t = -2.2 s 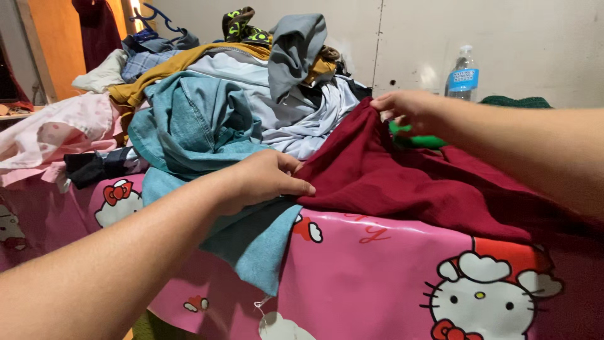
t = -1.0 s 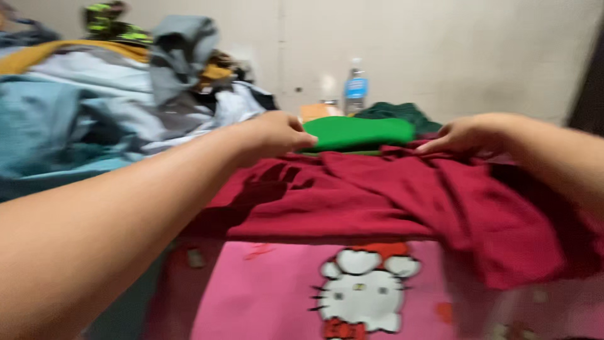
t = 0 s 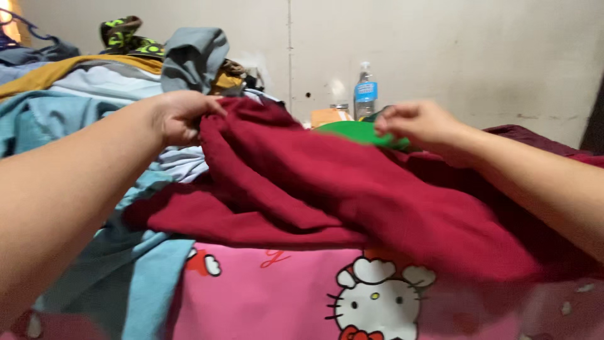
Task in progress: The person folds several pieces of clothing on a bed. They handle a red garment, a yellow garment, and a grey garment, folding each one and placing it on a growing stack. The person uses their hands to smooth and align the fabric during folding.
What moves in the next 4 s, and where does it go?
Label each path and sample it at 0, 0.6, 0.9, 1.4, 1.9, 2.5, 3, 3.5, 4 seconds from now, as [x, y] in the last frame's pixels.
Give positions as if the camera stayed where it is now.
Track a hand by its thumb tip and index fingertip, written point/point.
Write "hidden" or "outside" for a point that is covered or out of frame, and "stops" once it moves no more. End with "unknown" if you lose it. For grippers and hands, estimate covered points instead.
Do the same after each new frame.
red garment: [377, 194] [339, 180] [346, 212] [368, 204] [379, 207] [408, 212] [403, 214] [381, 219] [372, 221]
left hand: [229, 121]/[243, 109] [141, 54]/[157, 45] [169, 113]/[186, 112] [223, 154]/[222, 142] [236, 147]/[225, 120] [345, 164]/[328, 154] [384, 190]/[368, 181] [262, 201]/[268, 193] [266, 179]/[256, 165]
right hand: [381, 125]/[376, 130] [415, 118]/[414, 126] [421, 148]/[420, 152] [432, 150]/[442, 152] [441, 145]/[440, 141] [556, 166]/[574, 157] outside outside [583, 114]/[578, 121]

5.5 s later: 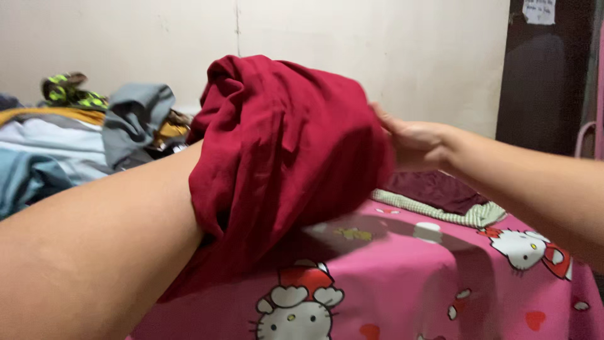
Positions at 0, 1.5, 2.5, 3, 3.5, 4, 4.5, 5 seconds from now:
red garment: [288, 151] [351, 115] [322, 210] [314, 216] [316, 233] [329, 236] [311, 246] [314, 252]
left hand: [292, 84]/[315, 97] outside [233, 107]/[226, 104] [240, 118]/[235, 111] [213, 225]/[201, 203] [226, 180]/[221, 161] [206, 224]/[200, 192] [300, 242]/[267, 212]
right hand: [375, 100]/[345, 129] outside [347, 112]/[348, 104] [349, 123]/[349, 115] [425, 205]/[426, 180] [436, 191]/[437, 170] unknown

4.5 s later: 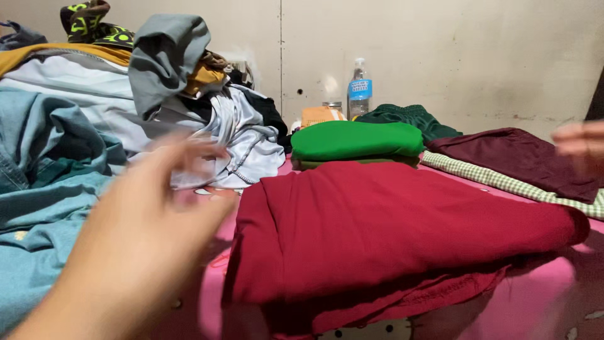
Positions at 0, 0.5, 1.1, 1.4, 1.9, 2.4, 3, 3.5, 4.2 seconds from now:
red garment: [387, 236] [378, 240] [387, 235] [385, 232] [396, 202] [315, 191] [367, 234] [379, 245] [339, 230]
left hand: [251, 197]/[241, 156] [364, 228]/[316, 186] [354, 231]/[303, 186] [343, 244]/[300, 203] [348, 206]/[322, 210] [268, 114]/[318, 135] [349, 156]/[338, 148] [344, 188]/[334, 170] [216, 160]/[220, 161]

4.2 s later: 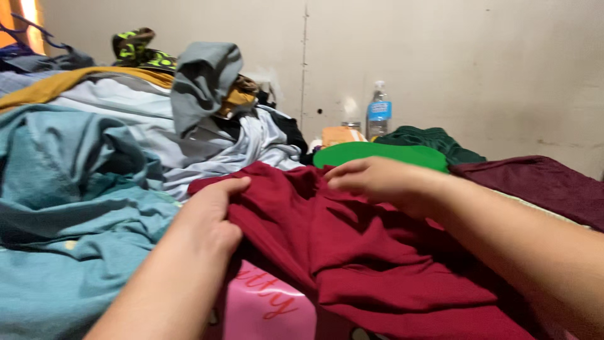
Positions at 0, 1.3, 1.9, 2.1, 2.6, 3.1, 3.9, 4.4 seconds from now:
red garment: [363, 246] [419, 249] [426, 228] [410, 171] [397, 214] [400, 230] [396, 209] [465, 184]
left hand: [247, 173]/[250, 173] [328, 230]/[360, 206] [348, 214]/[359, 217] [342, 167]/[356, 183] [339, 193]/[320, 181] [387, 210]/[385, 197] [356, 196]/[321, 203] [432, 156]/[440, 161]
right hand: [332, 186]/[325, 187] [496, 245]/[446, 206] [473, 267]/[457, 232] [453, 142]/[436, 167] [409, 184]/[419, 179] [375, 196]/[368, 202] [431, 196]/[447, 217] [518, 173]/[496, 189]

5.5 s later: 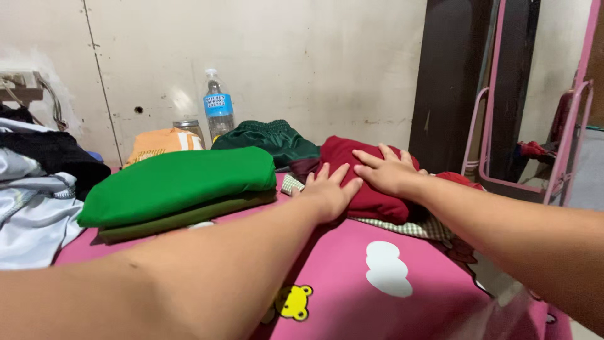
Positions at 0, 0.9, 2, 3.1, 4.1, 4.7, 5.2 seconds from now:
left hand: [359, 179]/[344, 157] [38, 188]/outside outside outside [31, 309]/outside unknown
right hand: [353, 169]/[354, 148] [98, 181]/[99, 165] outside [322, 163]/[307, 160] outside [358, 195]/[321, 206] [373, 165]/[342, 171]

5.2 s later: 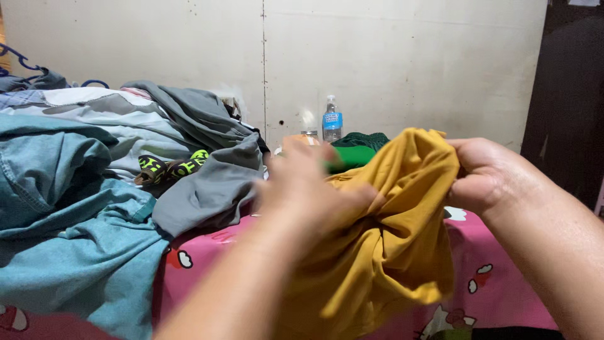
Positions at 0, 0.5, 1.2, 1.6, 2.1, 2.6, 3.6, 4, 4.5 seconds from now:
mustard yellow garment: [387, 241] [358, 242] [352, 240] [358, 237] [357, 240] [359, 223] [310, 220] [304, 209] [328, 241]
left hand: [345, 193]/[313, 164] [313, 155]/[331, 159] [308, 177]/[323, 171] [338, 184]/[328, 160] [315, 163]/[326, 157] [316, 180]/[323, 183] [311, 138]/[324, 144] [246, 134]/[243, 133] [345, 193]/[319, 182]
right hand: [432, 140]/[414, 144] [419, 148]/[418, 143] [374, 129]/[358, 149] [384, 160]/[374, 173] [359, 194]/[362, 192] [379, 131]/[359, 144] [390, 81]/[380, 102] [443, 66]/[426, 67] [369, 129]/[365, 136]

